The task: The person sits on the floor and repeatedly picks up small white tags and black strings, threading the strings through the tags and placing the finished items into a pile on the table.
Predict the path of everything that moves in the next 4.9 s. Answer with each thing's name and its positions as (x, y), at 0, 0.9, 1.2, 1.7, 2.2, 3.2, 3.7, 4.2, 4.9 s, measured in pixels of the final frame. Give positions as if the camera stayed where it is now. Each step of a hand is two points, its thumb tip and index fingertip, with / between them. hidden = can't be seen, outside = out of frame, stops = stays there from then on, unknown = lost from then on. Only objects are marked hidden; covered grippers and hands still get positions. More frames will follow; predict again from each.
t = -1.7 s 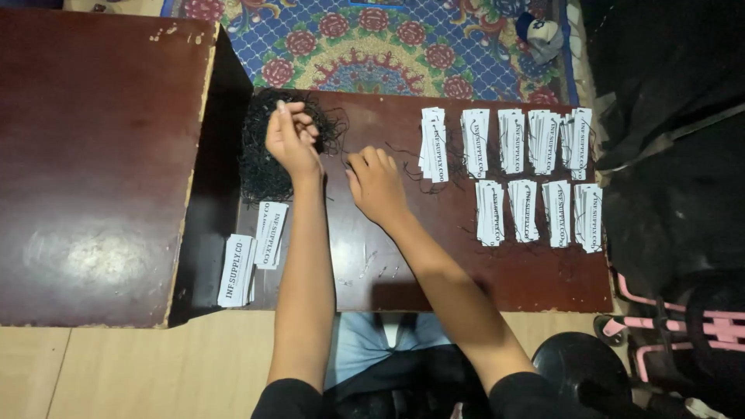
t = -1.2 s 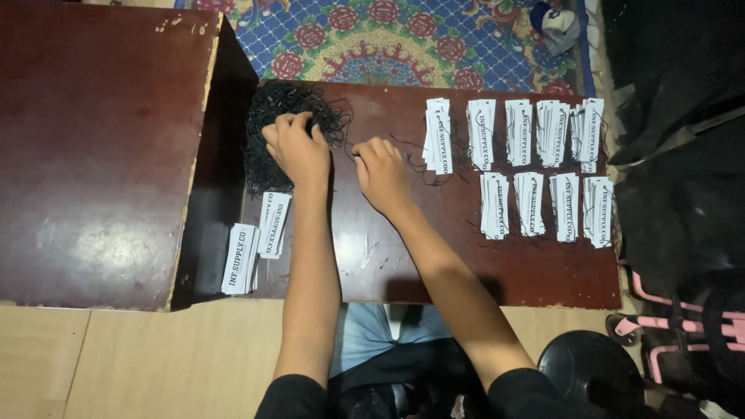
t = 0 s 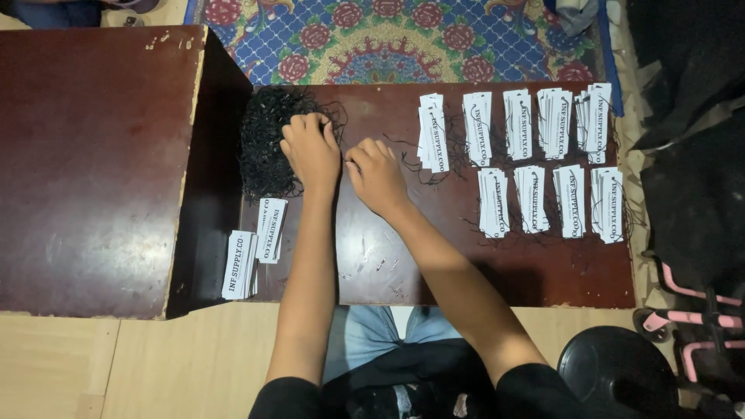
left hand: (326, 128)/(323, 126) (358, 148)/(356, 147) (359, 146)/(357, 147) (338, 132)/(335, 125) (312, 122)/(314, 116) (330, 131)/(326, 127) (351, 136)/(362, 149) (303, 125)/(308, 121) (361, 146)/(362, 145)
right hand: (351, 164)/(350, 162) (362, 152)/(356, 142) (364, 152)/(359, 148) (366, 146)/(367, 144) (357, 155)/(363, 146) (377, 140)/(378, 136) (363, 146)/(363, 143) (368, 155)/(360, 154) (320, 185)/(317, 181)

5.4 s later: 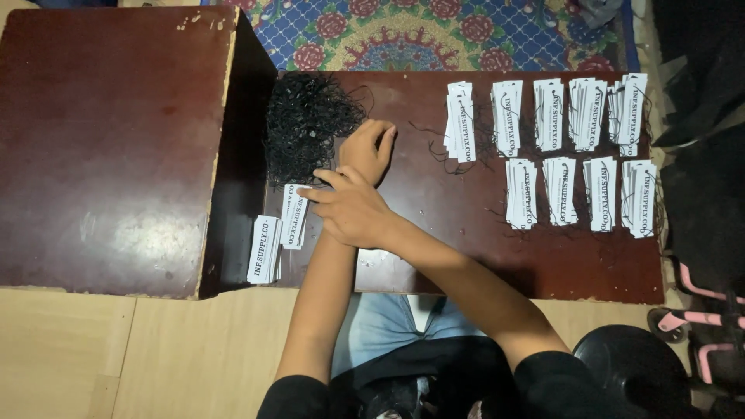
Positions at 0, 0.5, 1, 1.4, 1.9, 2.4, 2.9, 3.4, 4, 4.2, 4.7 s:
white printed tag: (294, 216) (295, 215) (317, 154) (412, 118) (398, 123) (396, 106) (395, 102) (397, 98) (370, 93) (383, 111) (386, 152)
thin black string: (392, 127) (393, 127) (391, 128) (398, 128) (399, 130) (394, 130) (392, 132) (395, 128) (367, 125) (366, 144) (369, 141)
left hand: (397, 131)/(393, 132) (396, 131)/(395, 134) (394, 129)/(392, 129) (398, 129)/(396, 129) (394, 130)/(397, 125) (388, 128)/(391, 123) (388, 131)/(390, 128) (390, 130)/(397, 123) (350, 116)/(354, 118) (350, 119)/(357, 129) (362, 129)/(361, 148)
right hand: (320, 210)/(319, 212) (320, 211)/(317, 211) (342, 181)/(339, 171) (422, 120)/(425, 111) (406, 126)/(400, 118) (397, 125)/(393, 125) (395, 128)/(394, 122) (397, 126)/(396, 120) (376, 158)/(375, 163) (386, 176)/(382, 179) (381, 154)/(384, 144)

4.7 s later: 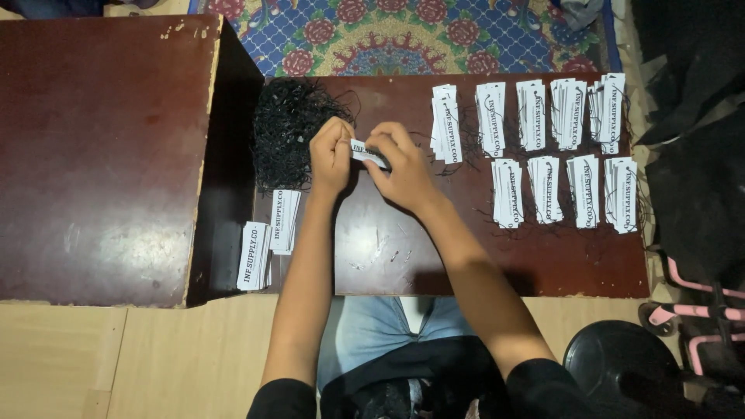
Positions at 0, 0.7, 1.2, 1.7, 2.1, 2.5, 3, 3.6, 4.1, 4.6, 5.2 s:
white printed tag: (371, 155) (449, 194) stops
white printed tag: (284, 221) (284, 221) (284, 221) (284, 221) (284, 221) (284, 221) (284, 221) (284, 221) (281, 220) (283, 223) (388, 108)
thin black string: (352, 144) (439, 177) (445, 183) stops
thin black string: hidden hidden hidden (357, 134) (362, 127) (362, 128) (377, 136) (368, 126) stops
left hand: (347, 133)/(346, 152) (367, 129)/(375, 144) (295, 119)/(326, 126) (339, 120)/(357, 133) (355, 120)/(356, 150) (355, 119)/(366, 121) (280, 115)/(293, 114) (369, 130)/(370, 134) (368, 133)/(368, 135) (369, 132)/(371, 135) (366, 126)/(369, 130)
right hand: (367, 157)/(369, 147) (445, 201)/(451, 192) (385, 192)/(390, 178) (361, 153)/(360, 150) (369, 137)/(371, 138) (361, 135)/(361, 134) (382, 133)/(380, 135) (298, 212)/(292, 218) (299, 217)/(299, 223) (305, 210)/(292, 216) (383, 118)/(393, 129)

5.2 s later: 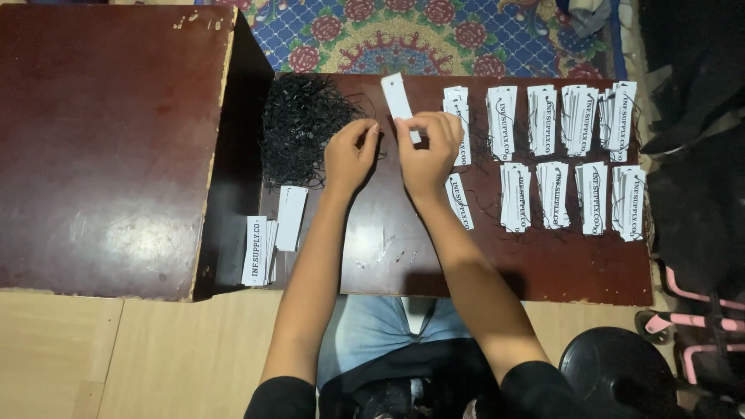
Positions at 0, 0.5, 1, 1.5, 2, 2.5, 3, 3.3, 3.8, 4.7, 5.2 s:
white printed tag: (400, 107) (393, 127) (388, 130) (393, 137) (393, 154) (368, 122) (375, 128) (379, 133) (461, 189) (461, 199) (461, 199)
thin black string: (377, 123) (375, 121) (372, 125) (380, 129) (383, 128) (353, 122) (359, 115) (366, 115) (461, 169) (461, 182) (461, 182)
left hand: (377, 125)/(380, 129) (374, 122)/(377, 120) (372, 124)/(378, 116) (382, 131)/(389, 126) (385, 137)/(395, 130) (343, 113)/(346, 111) (356, 114)/(359, 107) (363, 115)/(364, 107) (354, 106)/(362, 109) (321, 100)/(336, 105) (317, 100)/(334, 106)
right hand: (396, 117)/(405, 128) (404, 129)/(394, 118) (389, 139)/(383, 135) (390, 130)/(384, 125) (393, 130)/(391, 131) (375, 141)/(376, 148) (375, 139)/(384, 129) (376, 144)/(381, 133) (452, 197)/(463, 186) (368, 167)/(367, 158) (353, 141)/(347, 136)

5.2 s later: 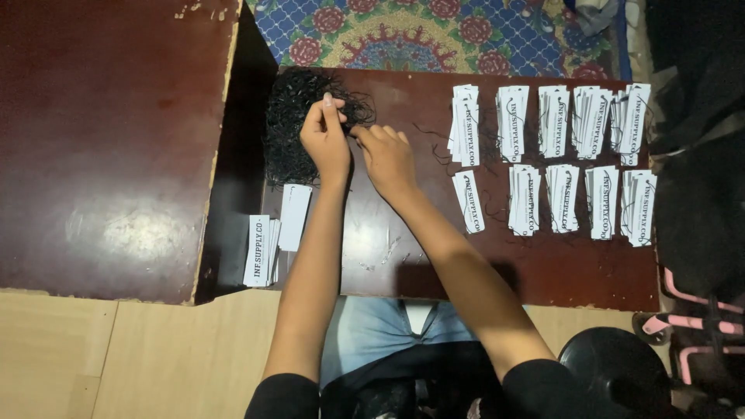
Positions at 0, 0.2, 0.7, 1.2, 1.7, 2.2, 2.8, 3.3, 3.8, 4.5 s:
thin black string: hidden hidden (364, 130) (375, 120) (373, 131) (377, 126) (370, 124) (388, 121) (373, 131) (393, 122)
left hand: (325, 98)/(342, 104) (329, 99)/(344, 105) (335, 102)/(352, 118) (371, 110)/(377, 115) (342, 105)/(347, 109) (328, 105)/(334, 115) (343, 105)/(348, 110) (341, 106)/(349, 106) (358, 108)/(356, 129) (320, 108)/(330, 107)
right hand: (360, 140)/(354, 134) (364, 136)/(359, 136) (366, 138)/(367, 135) (382, 126)/(383, 127) (381, 134)/(384, 127) (382, 121)/(378, 128) (368, 129)/(372, 119) (397, 117)/(396, 118) (379, 134)/(378, 133) (403, 119)/(395, 120)

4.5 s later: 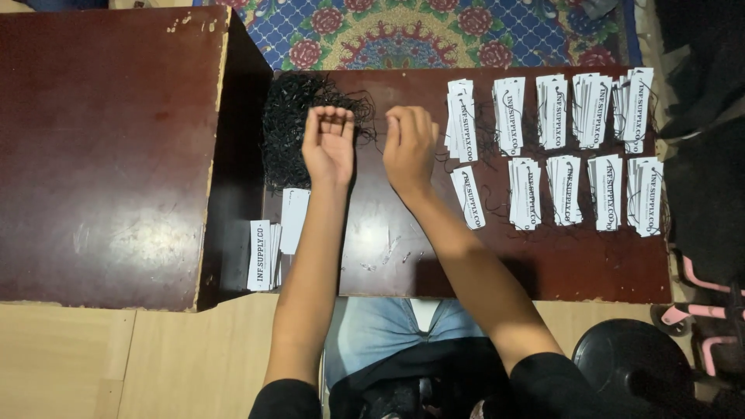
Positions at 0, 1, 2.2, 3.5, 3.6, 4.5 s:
white printed tag: (294, 220) (294, 220) (298, 210) (391, 144) stops
left hand: (313, 110)/(323, 109) (375, 119)/(379, 123) (374, 116)/(377, 119) (383, 120)/(392, 116) (386, 123)/(394, 117) (386, 125)/(388, 124)
right hand: (394, 117)/(386, 118) (289, 236)/(314, 221) (304, 206)/(306, 188) (392, 112)/(396, 99) (391, 113)/(394, 105) (388, 130)/(395, 110)

